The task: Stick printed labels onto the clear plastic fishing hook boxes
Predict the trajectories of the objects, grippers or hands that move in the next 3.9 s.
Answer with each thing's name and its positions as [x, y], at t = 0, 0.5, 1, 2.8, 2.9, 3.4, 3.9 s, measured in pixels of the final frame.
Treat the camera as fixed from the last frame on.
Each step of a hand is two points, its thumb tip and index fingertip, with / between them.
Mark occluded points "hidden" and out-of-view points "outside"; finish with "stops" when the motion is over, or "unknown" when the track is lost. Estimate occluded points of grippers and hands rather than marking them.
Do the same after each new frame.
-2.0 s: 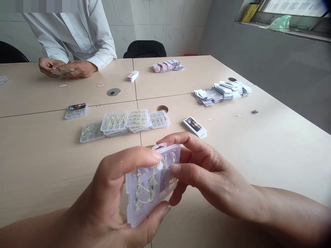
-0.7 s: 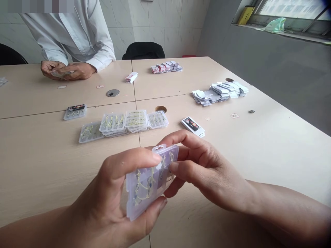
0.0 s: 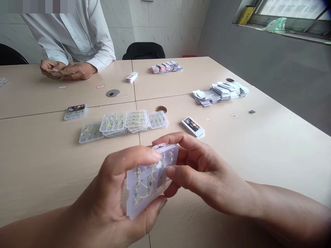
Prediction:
clear plastic fishing hook box: [152, 180] [154, 179] [154, 177] [136, 162] [136, 162] [148, 174] [151, 178]
left hand: [158, 196]/[155, 160] [155, 193]/[156, 163] [155, 193]/[156, 163] [127, 161]/[133, 124] [127, 161]/[133, 124] [147, 167]/[150, 136] [146, 173]/[152, 140]
right hand: [165, 178]/[154, 150] [168, 179]/[158, 153] [165, 178]/[160, 153] [199, 113]/[200, 109] [197, 116]/[199, 111] [190, 129]/[192, 124] [188, 131]/[190, 126]

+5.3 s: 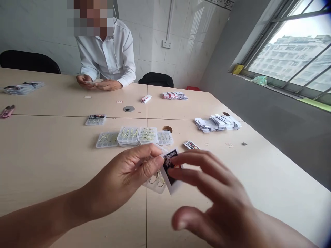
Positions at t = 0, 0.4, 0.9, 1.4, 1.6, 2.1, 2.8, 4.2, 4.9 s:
clear plastic fishing hook box: [155, 172] [154, 161] [154, 164] [154, 162] [155, 164] [154, 163] [155, 168] [155, 171] [155, 166]
black printed label on white backing: [172, 170] [172, 173] [172, 179] [169, 172] [168, 172] [166, 174] [168, 181] [173, 180] [172, 169]
left hand: [166, 157]/[167, 171] [165, 172]/[167, 166] [172, 176]/[165, 160] [162, 168]/[164, 172] [164, 170]/[169, 172] [166, 169]/[163, 173] [158, 166]/[168, 178] [169, 171]/[173, 176] [164, 168]/[171, 173]
right hand: [166, 212]/[168, 175] [181, 166]/[182, 168] [178, 163]/[181, 159] [175, 171]/[177, 170] [180, 166]/[175, 159] [177, 169]/[175, 168] [171, 165]/[181, 173] [173, 174]/[167, 168] [176, 172]/[175, 170]

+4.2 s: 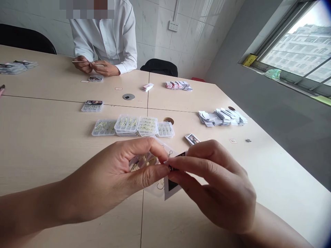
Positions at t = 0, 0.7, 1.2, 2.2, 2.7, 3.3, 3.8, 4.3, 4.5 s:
clear plastic fishing hook box: [153, 165] [153, 160] hidden hidden [158, 155] [156, 152] stops
black printed label on white backing: [174, 178] [173, 164] [179, 156] [178, 157] [178, 157] [175, 158] [175, 155] stops
left hand: [170, 166]/[174, 172] [164, 163]/[171, 170] unknown
right hand: [174, 170]/[168, 164] [177, 168]/[176, 166] [169, 173]/[177, 173] [173, 171]/[176, 174] [174, 169]/[174, 172] [176, 170]/[172, 177] [175, 174]/[173, 185] [179, 173]/[176, 184] [178, 173]/[174, 182]

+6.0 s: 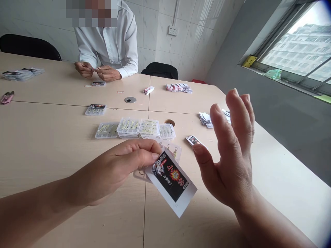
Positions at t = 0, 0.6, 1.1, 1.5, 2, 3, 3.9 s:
clear plastic fishing hook box: [156, 161] [158, 164] [158, 167] [157, 171] [155, 171] [158, 162] [157, 163]
black printed label on white backing: [171, 180] [172, 187] [170, 192] [171, 195] [175, 195] [197, 182] [184, 189]
left hand: [162, 153]/[163, 165] [168, 163]/[172, 179] [170, 157]/[166, 172] [170, 157]/[165, 169] [170, 156]/[166, 171] [167, 167]/[160, 133] [164, 163]/[177, 141]
right hand: [195, 143]/[206, 101] [174, 163]/[167, 158] [180, 168]/[175, 174] [175, 178]/[175, 154] [177, 172]/[174, 171] [197, 156]/[195, 142] [182, 172]/[175, 166]

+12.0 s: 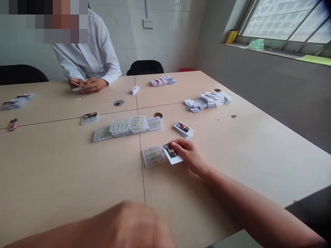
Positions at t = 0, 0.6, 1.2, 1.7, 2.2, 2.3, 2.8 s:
clear plastic fishing hook box: [154, 156] [152, 153] [145, 146] [140, 146] [135, 145] stops
black printed label on white backing: [173, 152] [158, 167] [139, 149] [145, 147] stops
right hand: [167, 143]/[165, 143] [157, 161]/[151, 162] [145, 147]/[132, 141] [148, 144]/[138, 140] stops

